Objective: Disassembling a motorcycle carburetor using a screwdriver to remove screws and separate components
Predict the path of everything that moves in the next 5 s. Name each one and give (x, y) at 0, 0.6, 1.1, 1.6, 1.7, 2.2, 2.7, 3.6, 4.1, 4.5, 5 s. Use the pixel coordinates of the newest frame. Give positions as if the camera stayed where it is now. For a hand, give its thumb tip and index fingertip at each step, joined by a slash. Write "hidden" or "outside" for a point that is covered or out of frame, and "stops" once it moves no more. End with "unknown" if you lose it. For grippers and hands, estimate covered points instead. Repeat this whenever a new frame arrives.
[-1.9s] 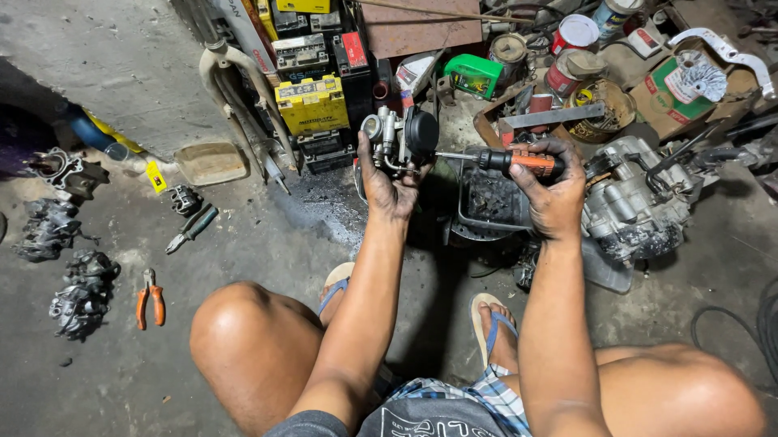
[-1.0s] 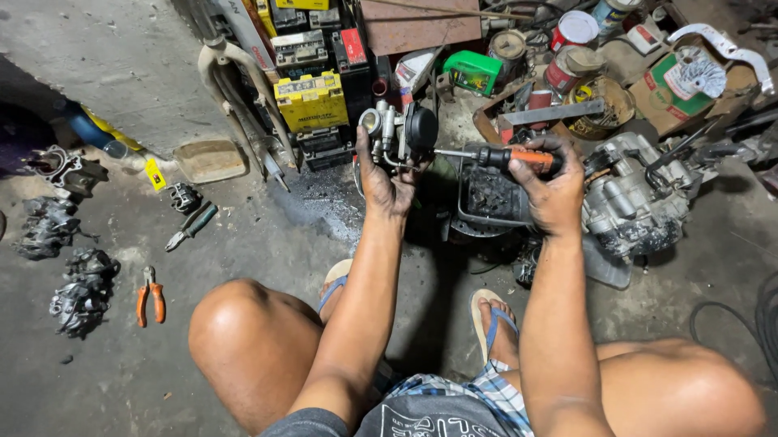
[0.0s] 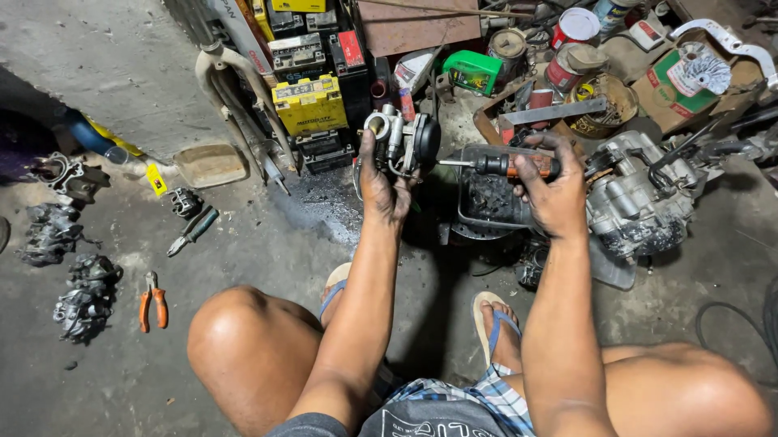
right hand: (522, 159)/(530, 142) (532, 152)/(528, 152) (534, 151)/(534, 150) (519, 164)/(528, 147) (535, 153)/(526, 151) (538, 147)/(528, 152) (510, 178)/(534, 143) (517, 169)/(537, 146) (511, 177)/(539, 141) (523, 162)/(540, 143) (525, 155)/(537, 139)

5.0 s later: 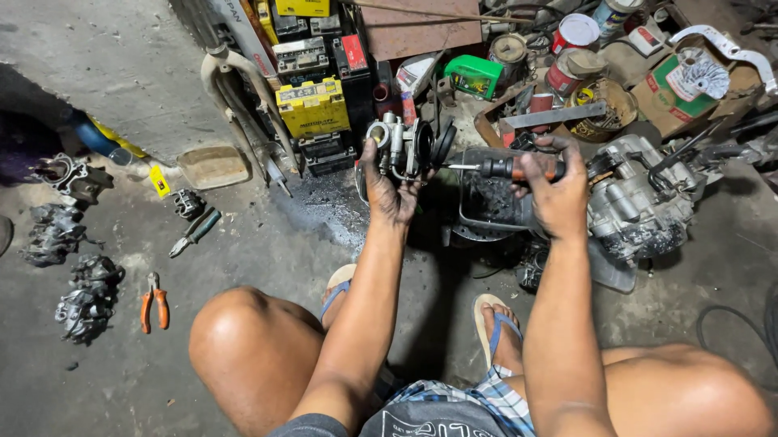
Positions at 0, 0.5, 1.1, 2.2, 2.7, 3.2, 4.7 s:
metal carburetor body: (396, 147) (403, 150) (471, 174) (463, 172) (460, 171) (456, 167) (449, 163)
orange and black screwdriver: (508, 168) (507, 166) (541, 190) (545, 184) (511, 205) hidden hidden
round black carburetor cap: (444, 144) (465, 162) hidden hidden hidden hidden hidden
left hand: (365, 136)/(392, 139) (372, 146)/(395, 141) (456, 159)/(450, 167) (448, 154)/(445, 165) (441, 152)/(445, 165) (438, 151)/(443, 164) (424, 145)/(439, 152)
right hand: (525, 157)/(537, 142) (511, 171)/(535, 151) (540, 191)/(556, 173) (545, 186)/(570, 185) (514, 216)/(529, 204) (486, 179)/(494, 154) (479, 162)/(483, 149)

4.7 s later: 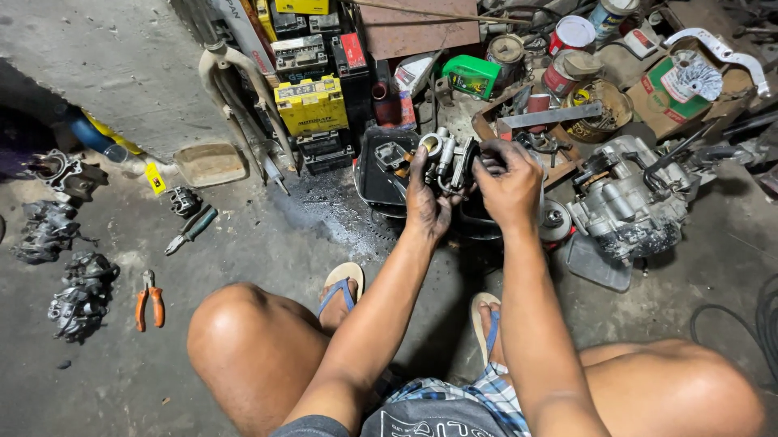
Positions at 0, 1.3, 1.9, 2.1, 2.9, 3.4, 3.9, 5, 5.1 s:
metal carburetor body: (446, 163) (418, 153) (402, 153) (400, 157) (386, 169) (382, 165) (386, 168) (382, 157) (383, 154)
green-handled cleaning brush: (396, 186) hidden hidden hidden hidden hidden hidden (464, 166) (455, 156)
black rubber carburetor diaphragm: (470, 164) (530, 167) hidden hidden hidden hidden hidden hidden hidden
left hand: (421, 145)/(436, 151) (384, 141)/(419, 142) (377, 132)/(393, 135) (368, 137)/(376, 143) (381, 154)/(361, 154) (361, 149)/(351, 157) (351, 150)/(354, 156) (365, 143)/(362, 146) (367, 142)/(364, 145)
right hand: (476, 161)/(481, 148) (534, 162)/(528, 156) (463, 165)/(471, 140) (402, 173)/(422, 124) (397, 204)/(412, 149) (397, 212)/(406, 145) (421, 192)/(423, 174) (467, 174)/(463, 163) (465, 174)/(462, 160)

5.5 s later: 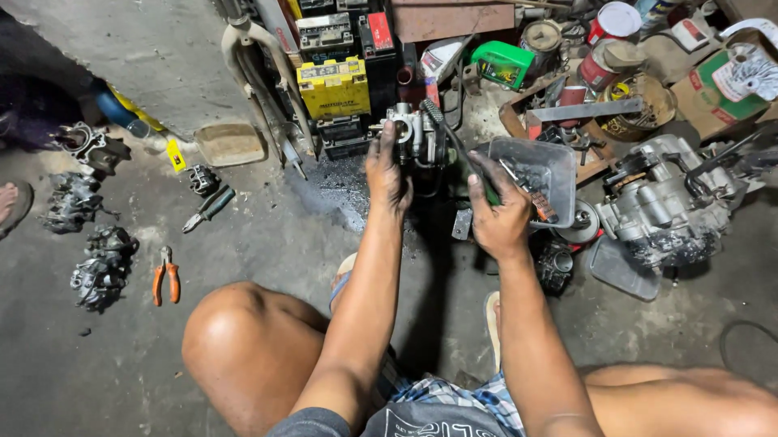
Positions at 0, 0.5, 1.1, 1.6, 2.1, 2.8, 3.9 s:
metal carburetor body: (410, 134) (404, 126) (410, 127) (409, 137) (415, 147) (396, 145) (408, 139)
green-handled cleaning brush: (466, 155) (463, 164) (454, 161) (454, 160) (458, 171) (462, 165) (453, 159)
left hand: (392, 124)/(393, 128) (390, 121)/(381, 125) (404, 134)/(388, 123) (388, 139)/(397, 126) (398, 141)/(404, 123) (351, 126)/(394, 117) (388, 124)/(390, 114)
right hand: (475, 178)/(470, 158) (473, 183)/(464, 160) (458, 185)/(453, 166) (465, 187)/(457, 169) (472, 195)/(466, 177) (468, 183)/(467, 164) (459, 167)/(457, 160)

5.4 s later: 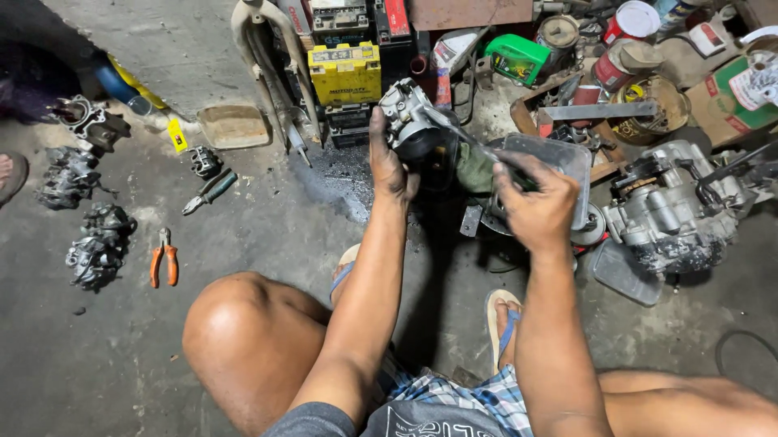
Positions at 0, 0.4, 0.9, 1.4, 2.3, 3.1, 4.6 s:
metal carburetor body: (411, 119) (408, 120) (410, 115) (415, 122) (416, 120) (428, 130) (436, 124)
green-handled cleaning brush: (478, 146) (482, 151) (482, 143) (505, 134) (515, 117) (499, 143) (513, 144)
left hand: (377, 111)/(393, 102) (346, 101)/(406, 100) (354, 114)/(414, 101) (358, 98)/(420, 104) (371, 106)/(397, 108) (392, 108)/(417, 113) (395, 102)/(426, 102)
right hand: (501, 168)/(497, 159) (500, 170)/(499, 163) (504, 164)/(501, 155) (521, 157)/(517, 148) (540, 133)/(548, 118) (512, 153)/(513, 144) (539, 161)/(543, 151)

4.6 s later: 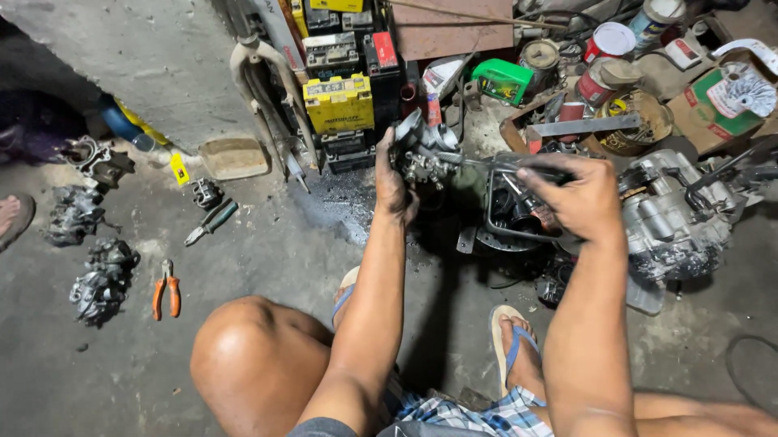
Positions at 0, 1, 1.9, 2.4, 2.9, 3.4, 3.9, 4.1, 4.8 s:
metal carburetor body: (425, 151) (434, 152) (431, 148) (433, 144) (438, 140) (428, 135) stops
green-handled cleaning brush: (498, 165) (493, 159) (488, 174) (514, 156) (526, 154) (506, 170) (464, 188) (468, 181) (501, 135)
left hand: (386, 133)/(415, 131) (386, 123)/(431, 140) (367, 129)/(426, 131) (427, 138)/(425, 127) (440, 149)/(423, 121) (432, 144)/(402, 123) (425, 143)/(412, 132) (422, 137)/(412, 129) (408, 142)/(423, 138)
right hand: (524, 180)/(526, 170) (506, 169)/(508, 161) (490, 180)/(490, 172) (526, 165)/(527, 161) (541, 164)/(552, 151) (525, 183)/(529, 169) (470, 205)/(476, 194) (474, 195)/(482, 188) (515, 143)/(518, 142)

